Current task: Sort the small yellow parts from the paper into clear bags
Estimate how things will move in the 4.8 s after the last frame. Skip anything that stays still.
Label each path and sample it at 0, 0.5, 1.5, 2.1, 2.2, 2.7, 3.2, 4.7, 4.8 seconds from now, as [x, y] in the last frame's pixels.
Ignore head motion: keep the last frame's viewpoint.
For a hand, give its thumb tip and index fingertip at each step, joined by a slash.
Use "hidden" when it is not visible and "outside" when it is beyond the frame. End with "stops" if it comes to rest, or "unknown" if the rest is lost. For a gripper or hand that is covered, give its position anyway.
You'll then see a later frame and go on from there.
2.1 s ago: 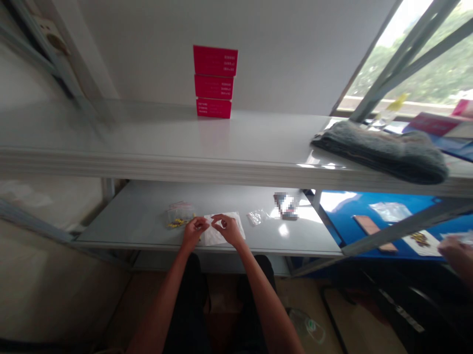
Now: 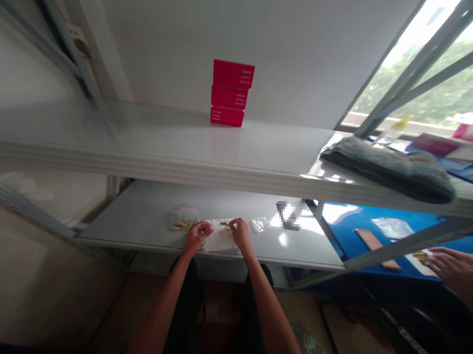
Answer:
clear zip bag: [208, 238] [209, 240] [218, 243] stops
right hand: [231, 224]/[229, 225] [216, 230]/[213, 232] [219, 233]/[221, 229] [220, 231]/[219, 235] stops

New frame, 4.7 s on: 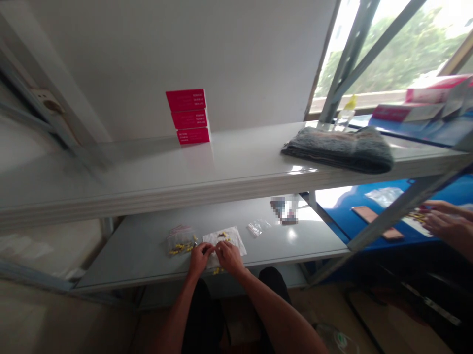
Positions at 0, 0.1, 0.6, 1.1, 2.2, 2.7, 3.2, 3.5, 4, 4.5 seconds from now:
clear zip bag: [216, 261] [216, 261] [213, 260] [184, 239] stops
clear zip bag: [258, 228] [258, 228] [258, 228] [258, 228] [218, 254] [211, 258] [214, 252] [214, 253] [213, 256] [215, 246]
left hand: [215, 247]/[214, 249] [215, 247]/[214, 249] [210, 246]/[211, 247] [180, 229]/[181, 227] [218, 253]/[214, 249] [209, 253]/[212, 256] [213, 248]/[214, 245] [213, 249]/[214, 246] [211, 250]/[211, 245] [210, 248]/[210, 243]
right hand: [217, 247]/[217, 249] [218, 247]/[218, 251] [218, 247]/[215, 249] [226, 239]/[224, 250] [227, 248]/[222, 249] [235, 244]/[230, 241] [232, 241]/[228, 243] [233, 241]/[228, 243] [224, 245]/[217, 244] [223, 236]/[219, 237]

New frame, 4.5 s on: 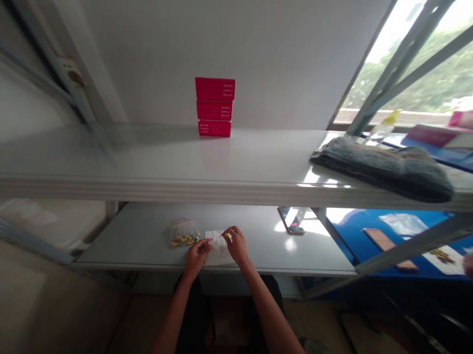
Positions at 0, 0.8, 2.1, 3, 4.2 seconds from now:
clear zip bag: [217, 245] [217, 248] [218, 262] [219, 263] [216, 265]
small yellow parts: [223, 234] [223, 236] [226, 239] [227, 246] [221, 252]
left hand: [211, 246]/[212, 241] [210, 245]/[210, 239] [212, 251]/[212, 253] [215, 251]/[216, 251] [215, 251]/[217, 249]
right hand: [226, 236]/[222, 237] [226, 235]/[223, 235] [223, 256]/[219, 259] [230, 244]/[227, 246] [222, 253]/[217, 250]

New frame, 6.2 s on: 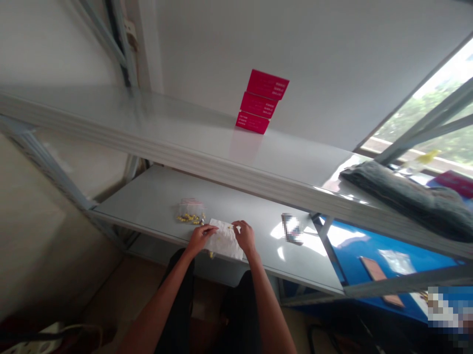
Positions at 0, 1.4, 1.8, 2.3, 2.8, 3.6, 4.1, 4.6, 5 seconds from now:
small yellow parts: [234, 226] [220, 236] [217, 236] hidden hidden hidden hidden hidden hidden
right hand: [234, 227]/[230, 226] [223, 236]/[218, 239] [219, 238]/[216, 237] [239, 231]/[235, 236] [230, 236]/[231, 238] [221, 233]/[220, 235] stops

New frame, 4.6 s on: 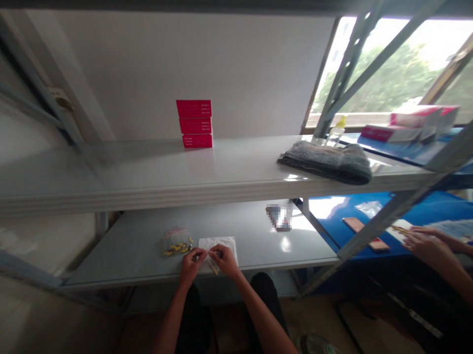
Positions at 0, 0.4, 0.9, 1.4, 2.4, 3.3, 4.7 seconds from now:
clear zip bag: [211, 263] [212, 262] [212, 262] [212, 261] [210, 259] [209, 258] [180, 242]
left hand: [207, 253]/[207, 254] [206, 253]/[206, 254] [207, 253]/[207, 254] [206, 252]/[205, 254] [206, 253]/[206, 254] [207, 253]/[210, 255] [178, 238]/[179, 232]

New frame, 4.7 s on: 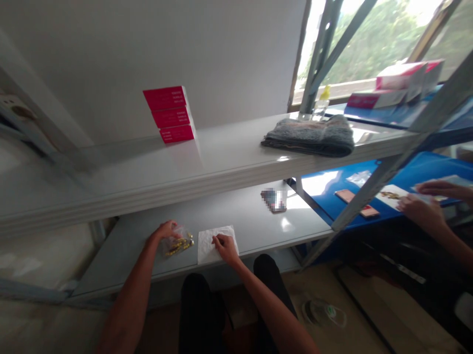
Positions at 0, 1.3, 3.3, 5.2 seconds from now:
clear bags filled with yellow parts: [179, 245] [172, 238] stops
left hand: [177, 235]/[177, 229] [179, 247]/[182, 244] [193, 234]/[193, 233] [202, 242]/[203, 245]
right hand: [214, 236]/[212, 245] [208, 249]/[210, 254] [201, 236]/[202, 231] [212, 235]/[207, 234]

